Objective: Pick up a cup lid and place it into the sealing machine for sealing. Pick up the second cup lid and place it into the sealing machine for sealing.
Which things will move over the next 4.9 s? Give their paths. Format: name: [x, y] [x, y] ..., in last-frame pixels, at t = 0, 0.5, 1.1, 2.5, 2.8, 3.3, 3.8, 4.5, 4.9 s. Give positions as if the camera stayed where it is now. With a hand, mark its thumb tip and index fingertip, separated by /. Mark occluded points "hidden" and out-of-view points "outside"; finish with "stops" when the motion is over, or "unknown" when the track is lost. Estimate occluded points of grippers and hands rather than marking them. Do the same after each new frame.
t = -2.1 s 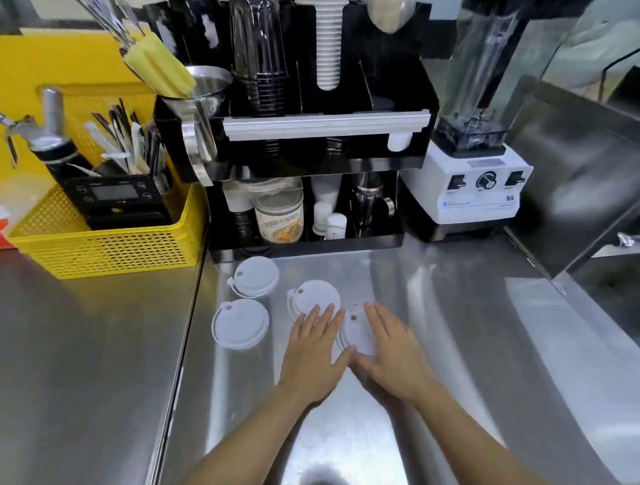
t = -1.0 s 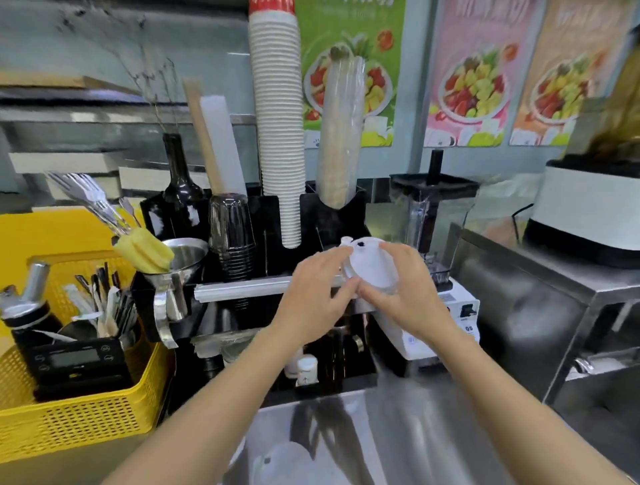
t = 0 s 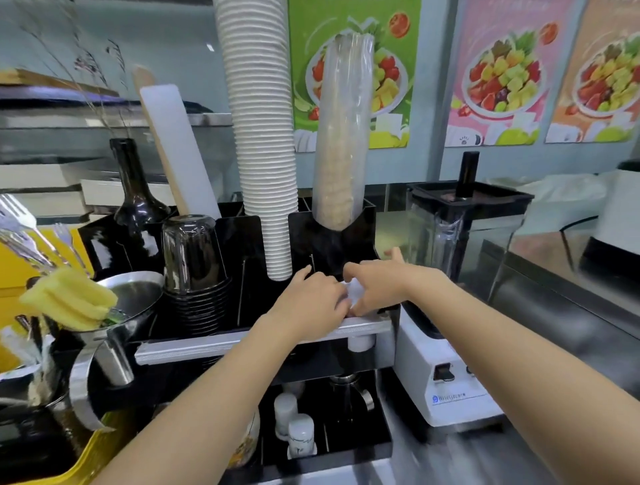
white plastic cup lid: [355, 293] [351, 308] [355, 309] [350, 309] [350, 309] [350, 309] hidden hidden hidden
white plastic cup lid: hidden hidden hidden outside [320, 377] [357, 270] [348, 296] [351, 311] [350, 310]
left hand: [344, 296]/[338, 302] [343, 292]/[328, 315] [346, 295]/[336, 306] outside/[257, 477] [308, 396]/[298, 335] [343, 277]/[336, 236] [337, 293]/[336, 287] [338, 297]/[338, 307] [334, 298]/[335, 288]
right hand: [346, 307]/[349, 281] [355, 311]/[356, 312] [355, 307]/[351, 301] outside/[277, 477] [297, 414]/[320, 338] [349, 287]/[354, 254] [346, 313]/[345, 282] [367, 309]/[371, 307] [336, 292]/[337, 272]

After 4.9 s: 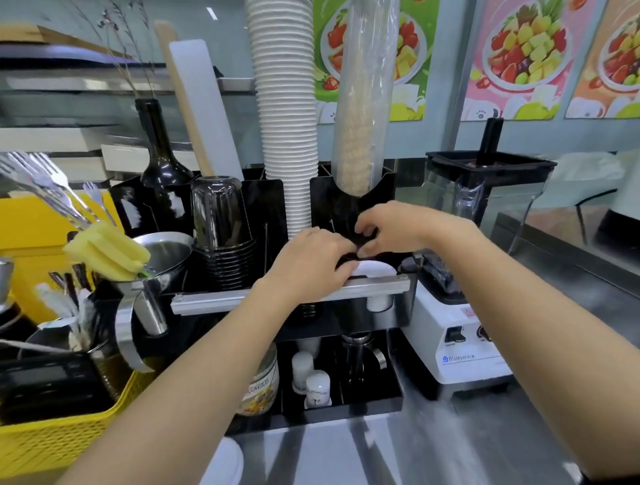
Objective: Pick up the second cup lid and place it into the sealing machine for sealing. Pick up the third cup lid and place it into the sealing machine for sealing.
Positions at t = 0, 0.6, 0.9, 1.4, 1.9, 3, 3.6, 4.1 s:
white plastic cup lid: outside outside outside outside [275, 391] [373, 250] [368, 264] [368, 266]
left hand: [356, 258]/[356, 250] [196, 450]/[192, 396] outside outside [266, 373]/[258, 363] [362, 250]/[360, 231] [358, 255]/[353, 265] [356, 256]/[349, 267]
right hand: [358, 254]/[358, 236] outside/[202, 423] outside outside [271, 417]/[292, 332] [360, 262]/[360, 234] [364, 275]/[362, 262] [361, 275]/[363, 263]

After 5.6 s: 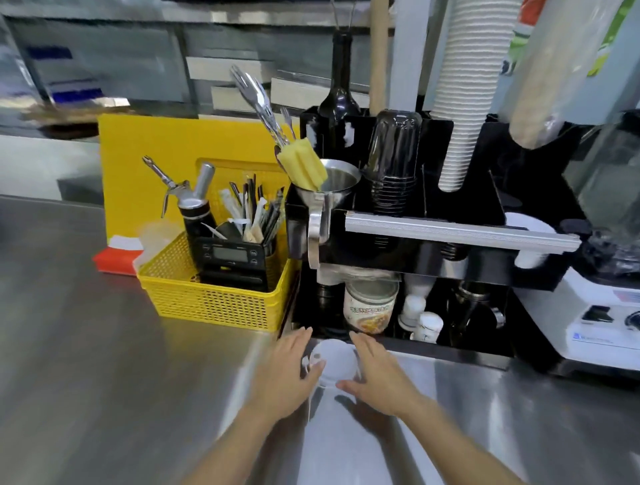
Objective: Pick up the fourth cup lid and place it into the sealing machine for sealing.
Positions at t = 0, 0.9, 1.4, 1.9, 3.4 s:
white plastic cup lid: [334, 363] [360, 320] [503, 202] [516, 209] [494, 230]
left hand: [326, 354]/[313, 322] [366, 336]/[351, 293] [540, 213]/[523, 167] [547, 206]/[529, 183] [518, 209]/[501, 217]
right hand: [336, 378]/[350, 326] [357, 343]/[371, 306] [532, 222]/[547, 185] [542, 209]/[554, 179] [527, 215]/[524, 225]

